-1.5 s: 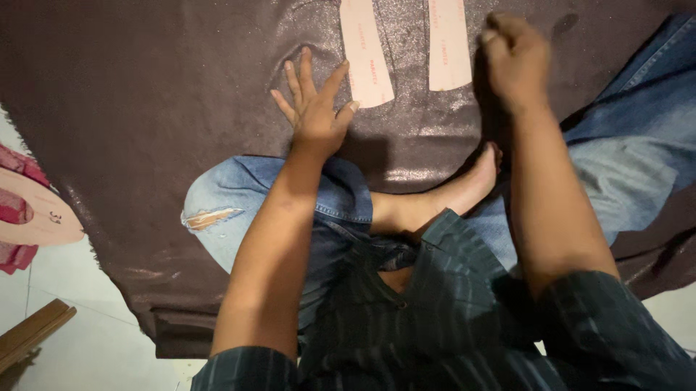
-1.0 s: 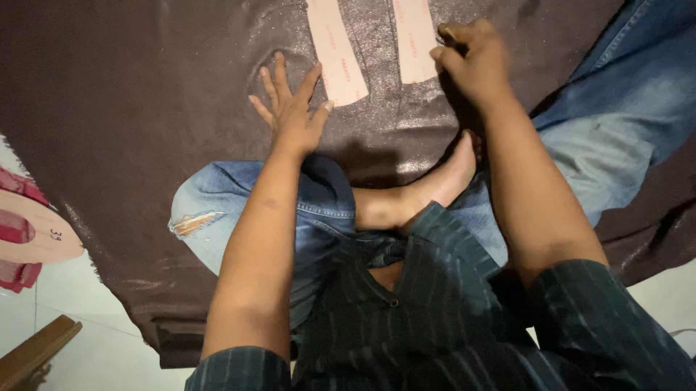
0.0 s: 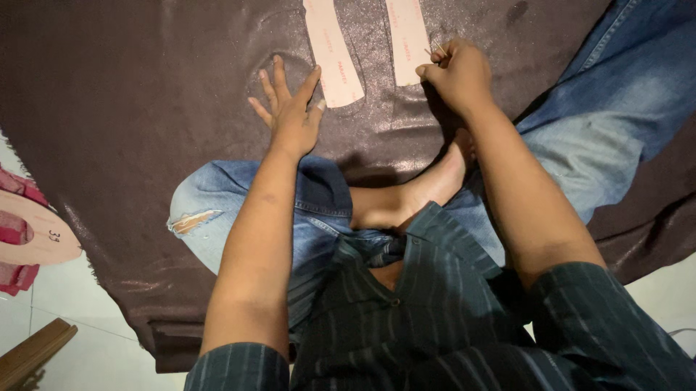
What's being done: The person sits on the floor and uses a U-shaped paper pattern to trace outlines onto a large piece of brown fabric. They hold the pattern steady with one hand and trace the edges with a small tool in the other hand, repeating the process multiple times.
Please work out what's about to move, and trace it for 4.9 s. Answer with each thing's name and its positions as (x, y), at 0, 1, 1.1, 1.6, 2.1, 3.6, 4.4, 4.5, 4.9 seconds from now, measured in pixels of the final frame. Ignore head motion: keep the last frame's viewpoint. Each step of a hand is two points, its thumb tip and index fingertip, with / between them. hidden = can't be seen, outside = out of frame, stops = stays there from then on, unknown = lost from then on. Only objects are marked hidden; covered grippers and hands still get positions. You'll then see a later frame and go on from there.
U-shaped paper pattern: (324, 29) (329, 31) (329, 31) (327, 31) (324, 32) (330, 39) (342, 50) stops
thin yellow tracing tool: (433, 53) (451, 46) (451, 45) (450, 45) (449, 44) (453, 43) (464, 81) stops
left hand: (323, 107)/(321, 71) (331, 108)/(325, 72) (331, 108)/(325, 71) (330, 110)/(323, 73) (329, 110)/(324, 77) (304, 86)/(304, 66) (370, 112)/(348, 65) (370, 116)/(348, 70) (370, 120)/(346, 69)
right hand: (421, 71)/(439, 61) (430, 70)/(447, 63) (430, 68)/(447, 63) (432, 64)/(445, 60) (430, 65)/(443, 61) (439, 68)/(449, 35) (453, 105)/(457, 67) stops

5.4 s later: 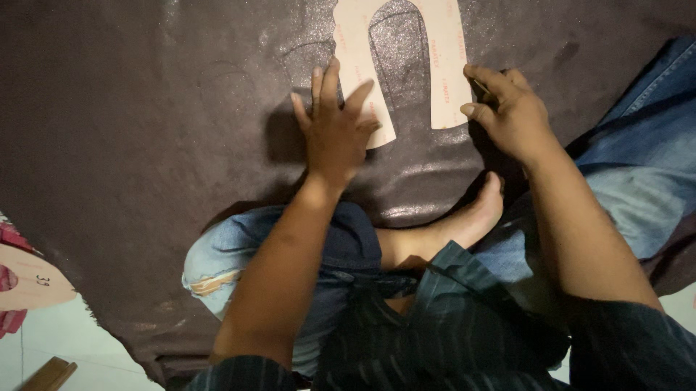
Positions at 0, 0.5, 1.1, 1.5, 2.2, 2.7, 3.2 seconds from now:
thin yellow tracing tool: (481, 86) (422, 93) hidden hidden hidden hidden hidden
left hand: (379, 126)/(370, 84) (440, 157)/(405, 117) (461, 147)/(448, 110) (454, 155)/(454, 122) (451, 149)/(427, 132) (427, 124)/(407, 106) (393, 114)/(391, 94)
right hand: (465, 111)/(471, 71) (416, 90)/(411, 84) (382, 127)/(379, 116) (395, 118)/(390, 110) (389, 70)/(386, 60) (385, 41)/(381, 36) (363, 30)/(367, 26)

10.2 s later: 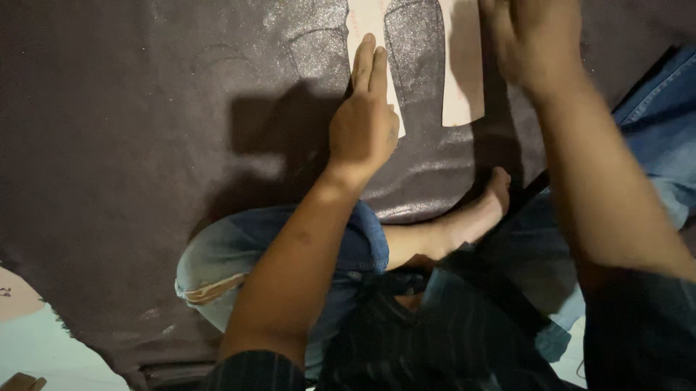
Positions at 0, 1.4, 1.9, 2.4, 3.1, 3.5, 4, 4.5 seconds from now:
thin yellow tracing tool: hidden hidden hidden hidden (500, 114) (477, 118) (490, 120) (457, 124)
left hand: (379, 108)/(378, 47) (386, 116)/(382, 51) (394, 110)/(387, 57) (387, 107)/(382, 39) (377, 97)/(376, 41) stops

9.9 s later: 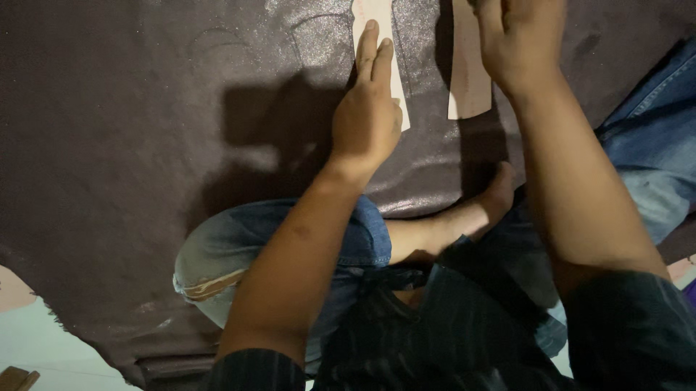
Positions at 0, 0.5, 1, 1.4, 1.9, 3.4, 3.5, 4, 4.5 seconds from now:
thin yellow tracing tool: hidden hidden hidden (405, 58) hidden hidden (404, 53) (420, 125) (422, 127)
left hand: (385, 100)/(386, 39) (383, 103)/(386, 42) (387, 101)/(390, 43) (391, 88)/(389, 46) (390, 87)/(390, 44) (380, 93)/(392, 40) (378, 90)/(391, 39) (380, 83)/(391, 40) (383, 82)/(390, 37)

